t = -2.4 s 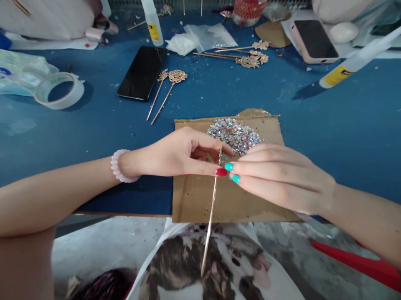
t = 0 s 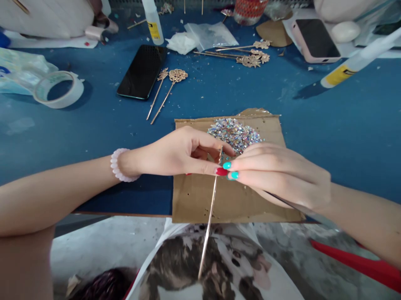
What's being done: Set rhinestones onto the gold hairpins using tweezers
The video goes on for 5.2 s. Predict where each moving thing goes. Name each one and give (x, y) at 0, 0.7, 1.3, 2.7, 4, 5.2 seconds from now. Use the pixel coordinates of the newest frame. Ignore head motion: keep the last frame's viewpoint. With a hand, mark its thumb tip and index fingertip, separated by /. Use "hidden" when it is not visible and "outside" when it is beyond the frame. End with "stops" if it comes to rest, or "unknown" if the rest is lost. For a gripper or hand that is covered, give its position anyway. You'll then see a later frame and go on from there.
gold hairpin with rhinestone head: (214, 193) (214, 194) (211, 196) (209, 200) (207, 203) (207, 200)
long metal tweezers: (281, 198) (282, 197) (291, 199) (296, 205) (303, 205) (312, 182)
left hand: (225, 174)/(233, 167) (223, 175)/(233, 169) (223, 179)/(245, 164) (222, 188)/(248, 167) (221, 191)/(245, 170) (217, 187)/(246, 182)
right hand: (241, 180)/(234, 181) (243, 177)/(238, 180) (242, 180)/(239, 180) (245, 186)/(237, 187) (245, 184)/(240, 189) (245, 164)/(246, 168)

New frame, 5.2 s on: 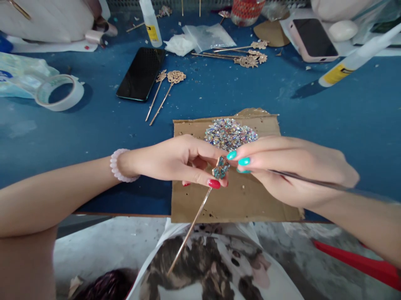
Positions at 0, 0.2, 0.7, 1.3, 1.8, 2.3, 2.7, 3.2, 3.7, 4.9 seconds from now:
gold hairpin with rhinestone head: (206, 199) (206, 195) (207, 197) (209, 201) (209, 190) (205, 187) stops
long metal tweezers: (307, 180) (299, 152) (308, 176) (294, 182) (294, 177) (281, 180) (271, 182) (275, 177) (272, 177) (283, 162)
left hand: (215, 186)/(244, 181) (215, 184)/(251, 167) (215, 182)/(245, 164) (219, 182)/(238, 168) (215, 171)/(228, 161) (209, 168)/(210, 169) (205, 168)/(217, 162) (207, 167)/(221, 155) (208, 169)/(221, 159) (207, 166)/(209, 168)
right hand: (242, 164)/(242, 167) (240, 152)/(242, 151) (237, 170)/(240, 167) (236, 177)/(233, 177) (239, 169)/(233, 172) (233, 170)/(229, 172) (232, 171)/(225, 173) (233, 170)/(228, 174) (233, 171)/(227, 173) (238, 155)/(234, 162)

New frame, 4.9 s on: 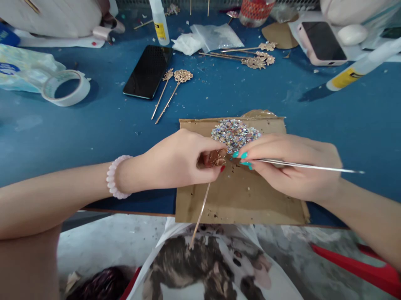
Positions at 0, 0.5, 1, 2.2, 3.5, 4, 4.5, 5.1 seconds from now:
gold hairpin with rhinestone head: (209, 187) (205, 184) (205, 184) (215, 194) (214, 195) (215, 198) stops
long metal tweezers: (294, 165) (279, 163) (275, 169) (308, 181) (319, 187) (318, 195) (321, 203) (327, 208)
left hand: (213, 166)/(215, 168) (217, 161)/(218, 162) (219, 160)/(215, 164) (229, 177)/(243, 159) (229, 179)/(251, 161) (229, 181)/(253, 165) (230, 183)/(257, 165) (228, 185)/(254, 166)
right hand: (246, 156)/(242, 163) (246, 161)/(241, 165) (252, 165)/(248, 170) (252, 172)/(253, 176) (252, 172)/(247, 176) (253, 179)/(245, 179) (258, 184)/(247, 186) (264, 186)/(247, 191)

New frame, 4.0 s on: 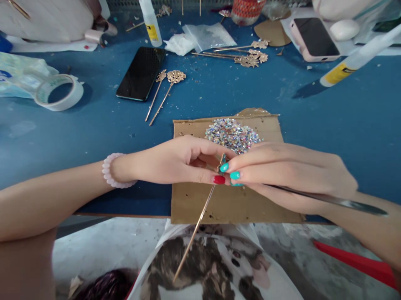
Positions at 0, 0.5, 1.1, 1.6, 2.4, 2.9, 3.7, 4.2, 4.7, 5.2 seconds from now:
gold hairpin with rhinestone head: (209, 199) (210, 200) (210, 201) (210, 201) (209, 201) (209, 202) (199, 213) (197, 215) stops
long metal tweezers: (306, 193) (309, 201) (314, 207) (313, 206) (313, 206) (315, 208) (319, 197) (309, 195) (308, 195) (316, 196)
left hand: (221, 181)/(246, 165) (223, 184)/(250, 164) (221, 185)/(246, 166) (221, 185)/(246, 166) (221, 187)/(253, 167) (221, 186)/(248, 168) (223, 195)/(255, 188) (222, 200)/(240, 203) (221, 200)/(247, 205) (220, 200)/(240, 206)
right hand: (244, 179)/(235, 179) (250, 183)/(238, 186) (254, 185)/(237, 191) (251, 185)/(236, 192) (255, 205)/(233, 190) (261, 193)/(243, 198) (255, 184)/(245, 191) (247, 185)/(239, 190) (250, 188)/(242, 194) (252, 186)/(240, 194)

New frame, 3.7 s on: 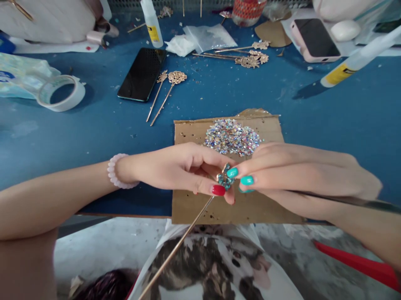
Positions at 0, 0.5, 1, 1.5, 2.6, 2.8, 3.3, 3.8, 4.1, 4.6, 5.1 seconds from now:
long metal tweezers: (320, 197) (310, 195) (309, 195) (316, 196) (317, 189) (317, 189) (320, 190) (319, 191) (319, 190) (323, 193) (321, 192)
left hand: (224, 195)/(256, 188) (223, 200)/(241, 204) (221, 200)/(248, 205) (221, 200)/(241, 206) (221, 199)/(252, 205) (220, 200)/(252, 207) (222, 201)/(250, 206) (220, 199)/(252, 201) (221, 201)/(252, 205) (225, 200)/(251, 198) (225, 200)/(253, 196)
right hand: (256, 185)/(246, 191) (248, 186)/(240, 190) (251, 188)/(243, 194) (253, 187)/(241, 194) (247, 181)/(240, 191) (249, 180)/(243, 190) (247, 182)/(240, 189) (248, 182)/(240, 189) (246, 180)/(240, 190) (248, 188)/(243, 196) (250, 184)/(243, 195)

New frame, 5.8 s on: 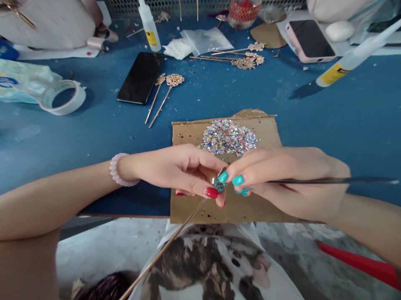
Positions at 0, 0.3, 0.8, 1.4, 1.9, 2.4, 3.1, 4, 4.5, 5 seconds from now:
gold hairpin with rhinestone head: (193, 214) (195, 208) (200, 189) (204, 181) (203, 178) (204, 175) stops
long metal tweezers: (311, 181) (312, 174) (308, 151) (297, 138) (305, 133) (301, 120) (299, 115) (290, 113) (292, 130) (290, 141)
left hand: (220, 198)/(251, 192) (219, 194)/(253, 188) (219, 187)/(253, 169) (225, 169)/(246, 150) (218, 163)/(238, 132) (222, 159)/(238, 132) (219, 153)/(238, 129) (219, 161)/(235, 131) (218, 161)/(239, 129) (222, 156)/(239, 128)
right hand: (239, 184)/(236, 188) (242, 175)/(244, 181) (245, 154)/(243, 158) (241, 143)/(242, 143) (249, 138)/(247, 137) (248, 132)/(252, 131) (254, 126)/(257, 126) (258, 122)/(257, 128) (247, 137)/(245, 138) (249, 138)/(242, 140)

